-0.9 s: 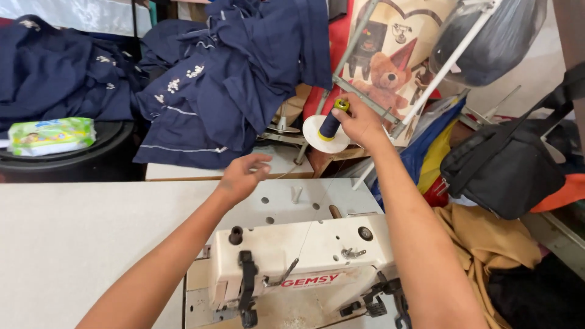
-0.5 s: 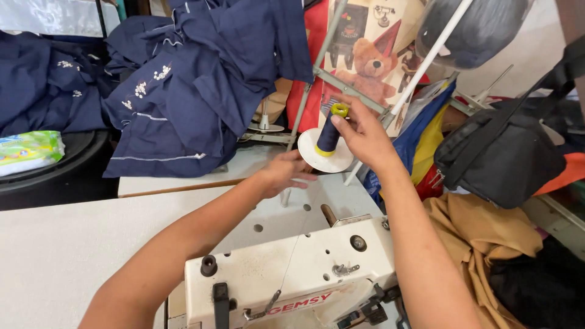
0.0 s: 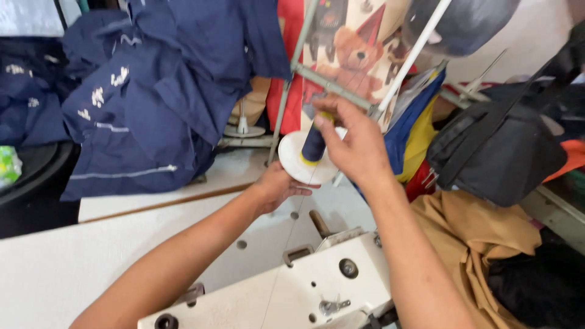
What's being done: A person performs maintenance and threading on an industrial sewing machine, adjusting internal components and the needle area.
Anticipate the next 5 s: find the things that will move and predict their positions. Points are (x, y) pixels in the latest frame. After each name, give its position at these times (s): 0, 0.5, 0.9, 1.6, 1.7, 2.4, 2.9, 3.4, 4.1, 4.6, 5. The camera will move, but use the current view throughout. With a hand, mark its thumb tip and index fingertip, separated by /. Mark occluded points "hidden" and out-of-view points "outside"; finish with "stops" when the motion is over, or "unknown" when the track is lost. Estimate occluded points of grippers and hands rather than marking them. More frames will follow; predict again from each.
navy thread cone with yellow core: (316, 140) (314, 139) (355, 104) (339, 124) (339, 125) (344, 126) (345, 129) (338, 129) (345, 131) (343, 127) (359, 93)
left hand: (310, 171)/(312, 163) (298, 169)/(299, 160) (301, 169)/(299, 161) (301, 169)/(301, 163) (302, 170)/(300, 163) (305, 169)/(302, 163) (306, 169)/(304, 166) (306, 168)/(307, 169) (307, 172)/(306, 171) (306, 170)/(306, 169) (255, 198)/(255, 176)
right hand: (320, 117)/(314, 101) (319, 123)/(320, 106) (380, 79)/(370, 63) (325, 122)/(326, 123) (322, 119)/(327, 123) (323, 122)/(319, 118) (323, 124)/(316, 118) (319, 122)/(320, 119) (325, 123)/(317, 123) (324, 118)/(327, 108) (385, 56)/(388, 30)

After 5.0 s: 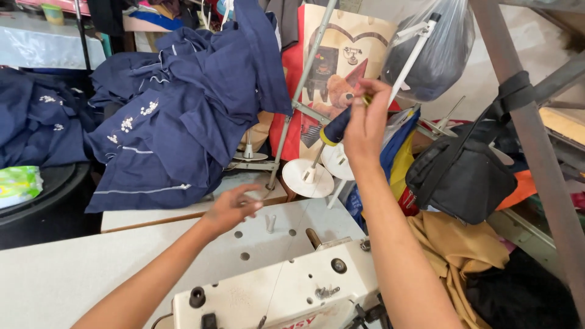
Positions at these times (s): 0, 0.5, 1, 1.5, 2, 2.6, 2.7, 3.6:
navy thread cone with yellow core: (342, 123) (317, 164) stops
black sewing machine handwheel: hidden hidden (402, 276) (402, 276) (402, 276) (401, 275) (401, 273) (399, 250)
left hand: (260, 205)/(260, 188) (152, 308)/(158, 281) outside outside outside outside outside outside
right hand: (359, 98)/(361, 82) (314, 161)/(336, 120) outside outside (415, 221)/(416, 214) (409, 260)/(386, 234) (413, 261)/(402, 247) (392, 227)/(385, 222)

